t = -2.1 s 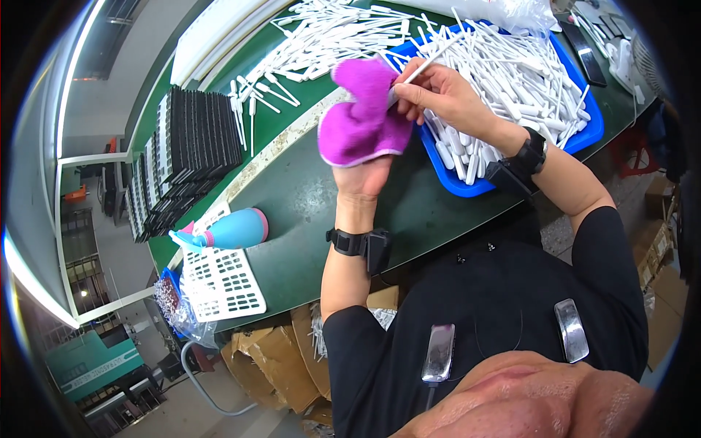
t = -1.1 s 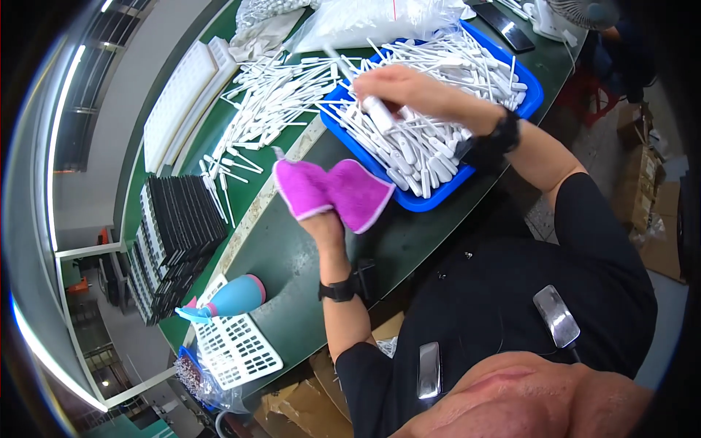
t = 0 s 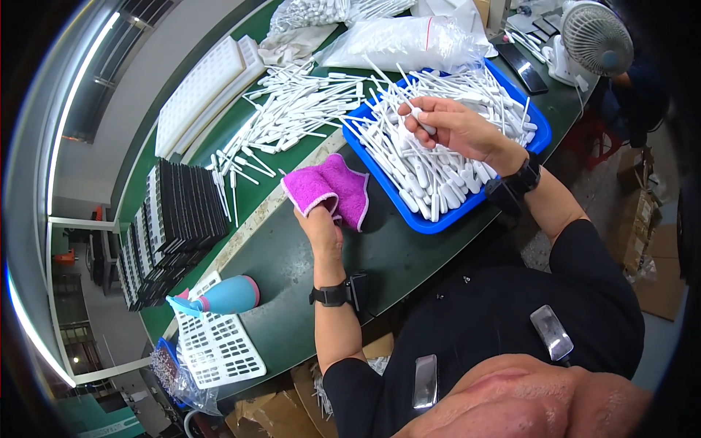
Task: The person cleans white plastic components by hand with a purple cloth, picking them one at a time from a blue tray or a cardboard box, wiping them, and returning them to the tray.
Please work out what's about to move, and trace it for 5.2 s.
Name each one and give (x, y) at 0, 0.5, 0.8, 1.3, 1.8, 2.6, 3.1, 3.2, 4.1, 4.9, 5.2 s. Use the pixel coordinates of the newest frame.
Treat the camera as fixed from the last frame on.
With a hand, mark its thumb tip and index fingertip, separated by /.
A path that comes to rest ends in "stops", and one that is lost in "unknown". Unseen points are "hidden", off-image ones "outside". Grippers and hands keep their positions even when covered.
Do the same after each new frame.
purple cloth: (328, 188) (327, 190) (334, 187) (306, 195) (295, 202) (285, 206) (359, 190) (368, 188) (319, 195) (326, 179) (312, 198)
white plastic stick component: (412, 108) (416, 112) (425, 110) (453, 99) hidden hidden hidden hidden hidden hidden hidden
white plastic stick component: hidden hidden hidden hidden hidden (297, 151) (364, 140) (366, 139) (346, 154) (348, 136) hidden
left hand: (318, 189)/(314, 174) (318, 191)/(314, 175) (325, 188)/(321, 173) (290, 196)/(289, 184) (267, 198)/(276, 184) (279, 200)/(274, 189) (365, 193)/(366, 181) (375, 193)/(376, 180) (305, 185)/(317, 171) (310, 165)/(328, 152) (291, 186)/(311, 175)
right hand: (420, 116)/(399, 113) (422, 117)/(404, 118) (431, 113)/(413, 114) (448, 99)/(445, 90) (315, 121)/(325, 110) (323, 114)/(319, 105) (353, 100)/(354, 109) (350, 96)/(346, 108) (354, 163)/(348, 174) (365, 141)/(361, 154) (394, 5)/(381, 23)

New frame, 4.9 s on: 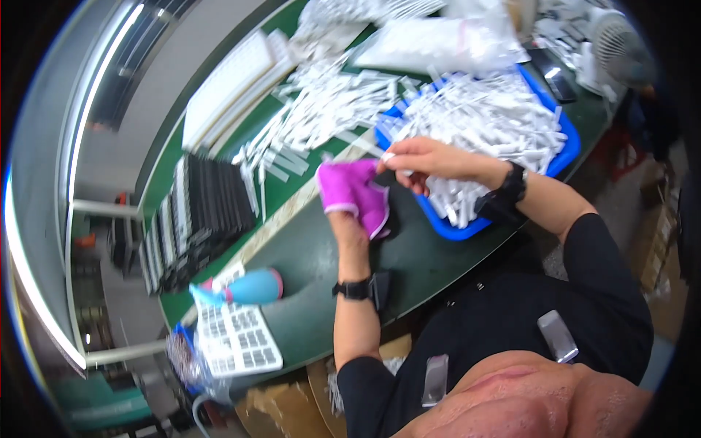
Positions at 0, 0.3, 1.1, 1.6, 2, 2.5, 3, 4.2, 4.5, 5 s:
purple cloth: (353, 192) (339, 210) (339, 214) (337, 214) (337, 210) (348, 209) (355, 204) (366, 206) (359, 198) (387, 204)
white plastic stick component: hidden hidden hidden (346, 107) (377, 136) (399, 144) (369, 172) (391, 209) (384, 166) (369, 177)
left hand: (337, 178)/(354, 165) (318, 198)/(338, 187) (319, 203)/(339, 190) (319, 201)/(336, 188) (320, 197)/(335, 185) (328, 195)/(345, 184) (350, 197)/(354, 183) (352, 198)/(350, 185) (342, 197)/(341, 182) (397, 203)/(400, 186)
right hand: (391, 156)/(387, 169) (416, 18)/(404, 36) (353, 130)/(352, 124) (360, 119)/(363, 110) (390, 139)/(388, 149) (408, 147)/(407, 156) (399, 182)/(399, 188) (403, 216)/(405, 211) (401, 182)/(398, 185) (403, 183)/(391, 185)

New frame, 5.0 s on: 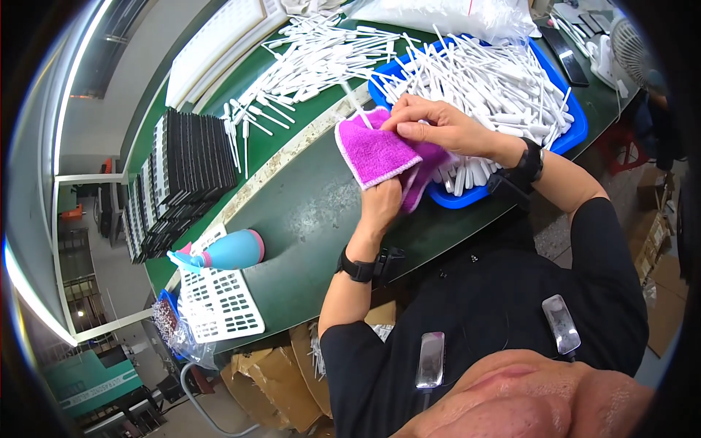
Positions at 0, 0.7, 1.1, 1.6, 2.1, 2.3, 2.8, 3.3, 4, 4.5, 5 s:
purple cloth: (383, 151) (356, 153) (330, 155) (339, 157) (360, 145) (375, 163) (351, 146) (336, 139) (340, 156) (320, 157) (331, 157)
white plastic stick component: (366, 118) (509, 55) hidden hidden hidden hidden hidden hidden hidden hidden hidden
white plastic stick component: hidden hidden hidden (333, 35) (366, 108) (375, 111) (351, 172) (356, 172) (374, 174) (414, 114) (470, 90)
left hand: (395, 150)/(399, 133) (341, 144)/(346, 126) (290, 148)/(308, 128) (308, 149)/(319, 135) (344, 144)/(353, 130) (368, 154)/(380, 143) (317, 145)/(325, 128) (310, 148)/(316, 130) (309, 147)/(316, 134) (280, 151)/(287, 142) (294, 145)/(303, 138)
right hand: (404, 128)/(391, 129) (497, 23)/(504, 46) (385, 38)/(396, 32) (350, 40)/(353, 30) (380, 71)/(388, 73) (381, 81)/(390, 87) (373, 139)/(385, 151) (375, 167)/(386, 177) (383, 170)/(388, 186) (425, 124)/(428, 147) (482, 88)/(474, 116)

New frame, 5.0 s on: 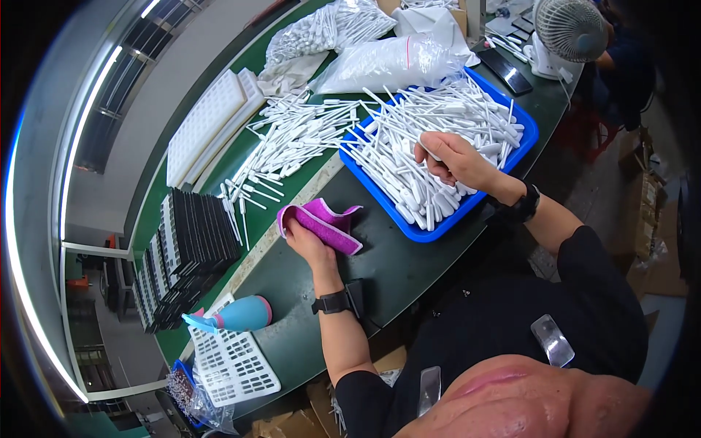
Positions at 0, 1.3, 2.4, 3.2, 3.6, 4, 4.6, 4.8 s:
purple cloth: (321, 223) (334, 214) (341, 211) (333, 225) (324, 231) (331, 230) stops
white plastic stick component: hidden hidden hidden hidden hidden hidden (300, 116) (287, 109)
left hand: (288, 217)/(296, 210) (312, 199)/(315, 193) (327, 188)/(322, 187) (309, 215)/(314, 211) (304, 222)/(313, 214) (300, 223)/(314, 216) stops
right hand: (427, 138)/(427, 164) (553, 94)/(544, 106) (534, 216)/(529, 207) (494, 114)/(491, 95) (350, 110)/(356, 108) (311, 143)/(307, 139) (310, 132)/(306, 127) (287, 108)/(290, 106)

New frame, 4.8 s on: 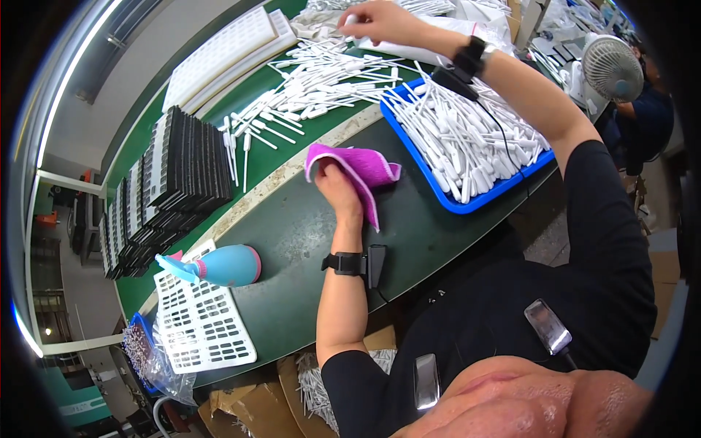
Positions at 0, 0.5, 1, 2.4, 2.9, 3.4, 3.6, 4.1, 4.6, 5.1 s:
purple cloth: (356, 171) (351, 172) (358, 173) (345, 158) (363, 168) (404, 163) (385, 160) (412, 173) (373, 153) (359, 164)
white plastic stick component: (348, 30) (389, 94) (367, 105) (368, 161) (344, 146) (414, 104) (415, 100) (441, 121) hidden hidden
left hand: (326, 153)/(343, 151) (316, 157)/(334, 153) (330, 161)/(340, 153) (320, 151)/(326, 143) (344, 149)/(362, 151) (404, 157)/(406, 150) (389, 154)/(388, 144) (401, 151)/(408, 145) (343, 155)/(353, 138) (320, 155)/(332, 137)
right hand: (352, 28)/(350, 30) (415, 94)/(395, 102) (402, 103)/(391, 115) (393, 167)/(399, 161) (401, 128)/(400, 140) (417, 83)/(407, 93) (418, 83)/(410, 92) (446, 110)/(442, 116) (498, 65)/(503, 66) (385, 73)/(387, 68)

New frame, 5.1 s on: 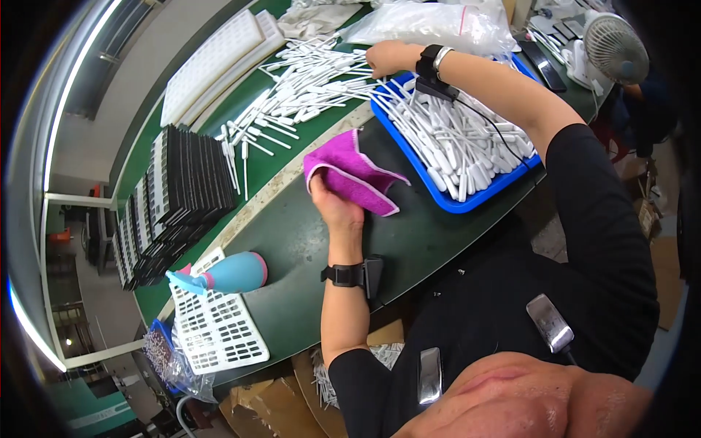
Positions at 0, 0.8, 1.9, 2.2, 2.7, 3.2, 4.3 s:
purple cloth: (353, 173) (384, 168) (377, 185) (358, 166) (336, 183) (339, 180) (346, 180)
white plastic stick component: hidden (391, 140) (373, 141) (356, 160) (362, 183) (362, 146) (507, 76)
left hand: (313, 169)/(323, 149) (377, 176)/(381, 165) (363, 171)/(365, 163) (357, 173)/(359, 163) (303, 174)/(316, 159) (297, 173)/(307, 155) (312, 168)/(322, 154)
right hand: (376, 71)/(377, 65) (399, 135)/(394, 126) (378, 155)/(370, 159) (380, 164)/(379, 176) (386, 187)/(377, 195) (391, 155)/(379, 163) (517, 92)/(512, 77)

